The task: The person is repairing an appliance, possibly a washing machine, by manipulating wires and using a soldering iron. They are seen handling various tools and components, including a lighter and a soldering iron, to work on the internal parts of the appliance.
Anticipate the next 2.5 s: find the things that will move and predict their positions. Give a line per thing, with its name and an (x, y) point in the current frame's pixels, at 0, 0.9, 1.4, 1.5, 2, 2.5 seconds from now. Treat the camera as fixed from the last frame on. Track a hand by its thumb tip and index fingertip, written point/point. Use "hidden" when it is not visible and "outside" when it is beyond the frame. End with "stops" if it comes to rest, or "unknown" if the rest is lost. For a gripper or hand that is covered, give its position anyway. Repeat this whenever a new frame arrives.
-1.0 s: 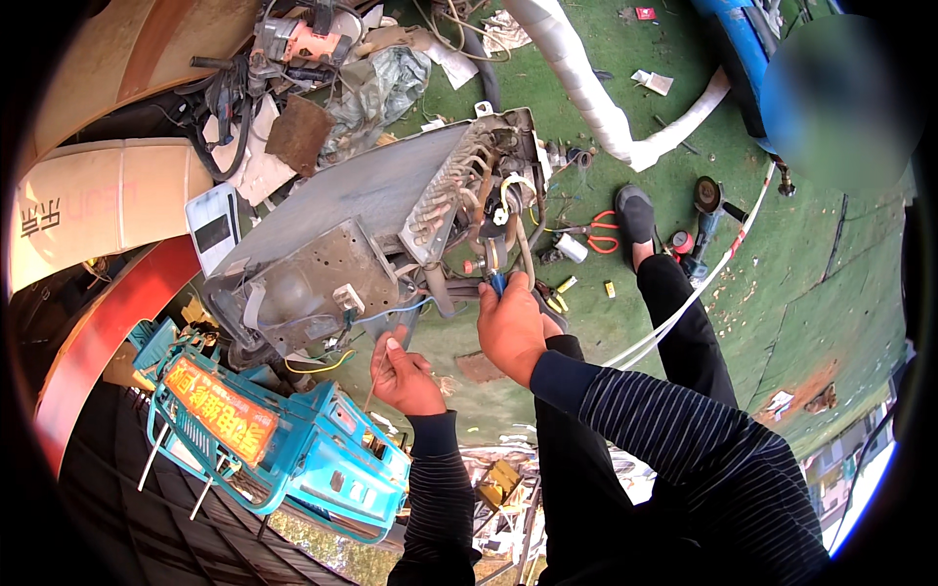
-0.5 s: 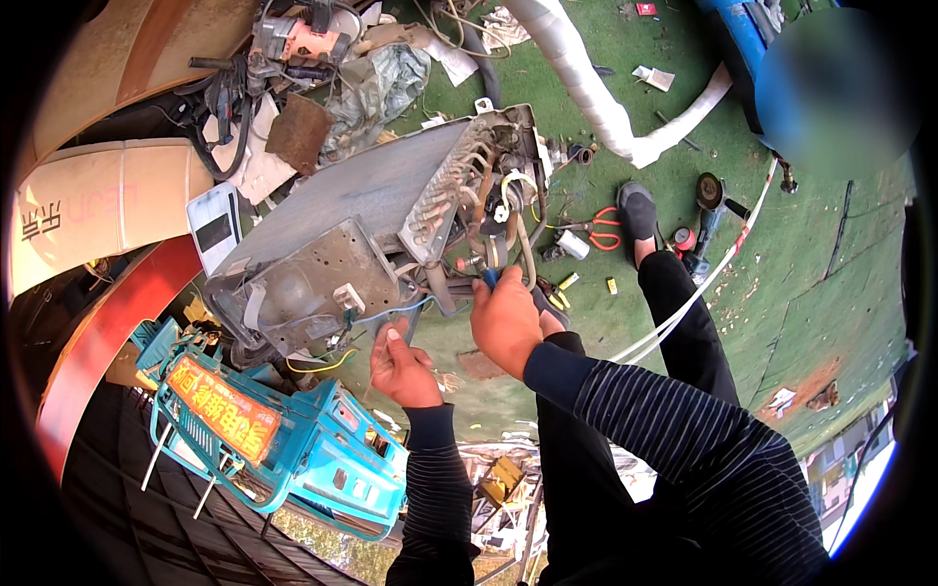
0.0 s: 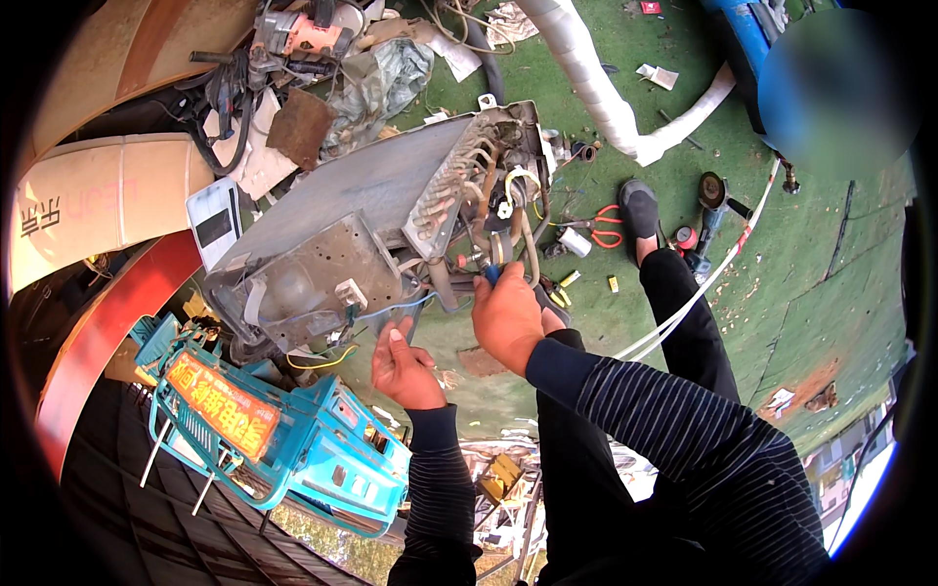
blue handheld gas torch: (491, 268) (517, 277) (510, 275) (509, 276) (506, 270) (499, 268)
thin brazing rod: (374, 379) (573, 394) (575, 320) (571, 312) (572, 297) (574, 292)
left hand: (392, 333)/(395, 325) (560, 365)/(559, 355) (540, 277)/(543, 280) (531, 273)/(536, 280) (530, 266)/(540, 277) (547, 279)/(547, 274)
right hand: (479, 280)/(503, 280) (506, 286)/(529, 288) (500, 288)/(522, 289) (496, 287)/(519, 289) (495, 280)/(521, 281) (484, 279)/(511, 280)

